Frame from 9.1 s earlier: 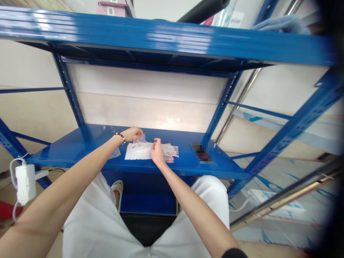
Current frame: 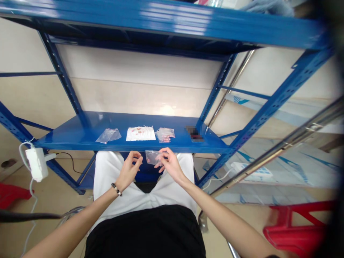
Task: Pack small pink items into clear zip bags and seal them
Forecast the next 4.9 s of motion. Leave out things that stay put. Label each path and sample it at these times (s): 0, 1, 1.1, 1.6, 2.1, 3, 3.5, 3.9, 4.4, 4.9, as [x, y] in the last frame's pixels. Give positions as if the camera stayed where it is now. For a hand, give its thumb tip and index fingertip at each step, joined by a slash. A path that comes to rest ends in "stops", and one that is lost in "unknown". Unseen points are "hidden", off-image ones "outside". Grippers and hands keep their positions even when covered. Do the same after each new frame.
clear zip bag: [152, 157] [148, 132] [141, 115] [144, 117] [144, 121] [144, 123] [144, 121] [138, 112] [105, 133] [87, 129]
left hand: [143, 158]/[142, 156] [144, 137]/[144, 137] [137, 123]/[137, 122] [140, 117]/[138, 118] [141, 120]/[140, 120] [143, 123]/[145, 122] [144, 120]/[144, 120] [136, 109]/[135, 109] [101, 133]/[96, 129] [85, 134]/[79, 130]
right hand: [159, 156]/[160, 152] [167, 147]/[168, 141] [170, 147]/[170, 142] [165, 150]/[166, 145] [163, 153]/[164, 147] [159, 160]/[158, 155] [158, 161]/[157, 156] [158, 161]/[157, 156] [157, 162]/[156, 156] [113, 147]/[110, 143]

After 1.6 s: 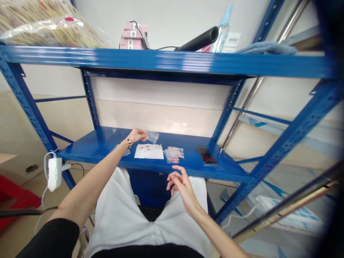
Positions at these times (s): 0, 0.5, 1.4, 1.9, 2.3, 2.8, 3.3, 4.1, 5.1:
clear zip bag: [115, 152] [115, 152] [115, 152] [115, 152] [115, 152] [115, 152] [114, 151] [145, 136] [148, 141]
clear zip bag: [152, 136] [152, 140] [153, 142] [153, 139] [148, 131] [115, 149] [101, 144] [116, 144] [115, 149]
left hand: [149, 136]/[147, 136] [149, 139]/[149, 138] [152, 142]/[153, 140] [153, 139]/[153, 138] [146, 128]/[145, 128] [112, 148]/[108, 144] [98, 148]/[94, 144] [113, 147]/[110, 143] [143, 142]/[144, 142]
right hand: [172, 173]/[173, 167] [169, 176]/[171, 169] [165, 184]/[164, 178] [164, 185]/[163, 179] [164, 185]/[163, 178] [163, 186]/[161, 179] [121, 164]/[118, 159] [149, 133]/[148, 133] [151, 138]/[150, 136]

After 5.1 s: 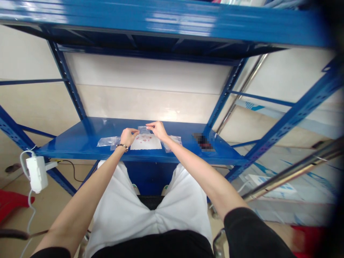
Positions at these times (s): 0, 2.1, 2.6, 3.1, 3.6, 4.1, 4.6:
clear zip bag: [144, 130] [100, 126] [106, 140] [103, 142] [105, 131] [110, 137] [116, 144]
left hand: [139, 132]/[140, 132] [99, 128]/[100, 127] [102, 142]/[101, 141] [105, 146]/[104, 139] [107, 136]/[104, 139] [130, 136]/[125, 139] [151, 180]/[153, 182]
right hand: [147, 127]/[145, 125] [157, 145]/[149, 139] [180, 156]/[171, 153] [217, 184]/[208, 181] [193, 190]/[182, 191] [177, 141]/[177, 140] [174, 148]/[171, 148]

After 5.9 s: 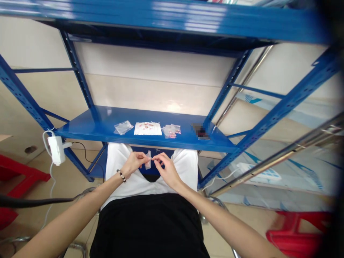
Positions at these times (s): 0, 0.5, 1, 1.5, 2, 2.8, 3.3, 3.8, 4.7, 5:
clear zip bag: [148, 160] [153, 164] [153, 167] [154, 166] [155, 161] [158, 154] [158, 154] [153, 147] [154, 119] [153, 118]
left hand: [152, 157]/[148, 162] [155, 161]/[155, 165] [153, 166]/[152, 171] [153, 166]/[153, 169] [152, 164]/[152, 167] [151, 155]/[154, 156] [153, 157]/[155, 157] [149, 151]/[149, 150] [151, 116]/[152, 118] [150, 115]/[152, 117]
right hand: [157, 160]/[153, 159] [155, 161]/[152, 160] [156, 166]/[154, 168] [156, 165]/[155, 161] [156, 164]/[155, 154] [164, 160]/[162, 141] [165, 158]/[169, 136] [167, 150]/[172, 136] [167, 155]/[167, 145] [166, 155]/[166, 145]

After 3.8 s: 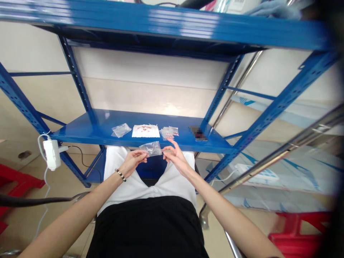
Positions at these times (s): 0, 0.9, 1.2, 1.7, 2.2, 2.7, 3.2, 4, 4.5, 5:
clear zip bag: [151, 149] [152, 120] [151, 119] [152, 120] [151, 119] [151, 118] [140, 111] [124, 128] [116, 125] [116, 127]
clear zip bag: hidden hidden hidden hidden hidden hidden hidden [168, 131] [168, 131] [164, 140]
left hand: [146, 154]/[147, 152] [149, 119]/[150, 121] [148, 118]/[150, 120] [148, 119]/[151, 119] [149, 119]/[149, 119] [148, 118]/[149, 118] [136, 110]/[135, 112] [117, 134]/[117, 126] [116, 133]/[115, 124] [133, 144]/[135, 136]
right hand: [165, 153]/[169, 138] [165, 157]/[164, 147] [164, 158]/[164, 148] [164, 158]/[163, 149] [163, 158]/[162, 150] [164, 160]/[160, 153] [150, 140]/[149, 132] [172, 131]/[172, 129] [169, 133]/[168, 128] unknown

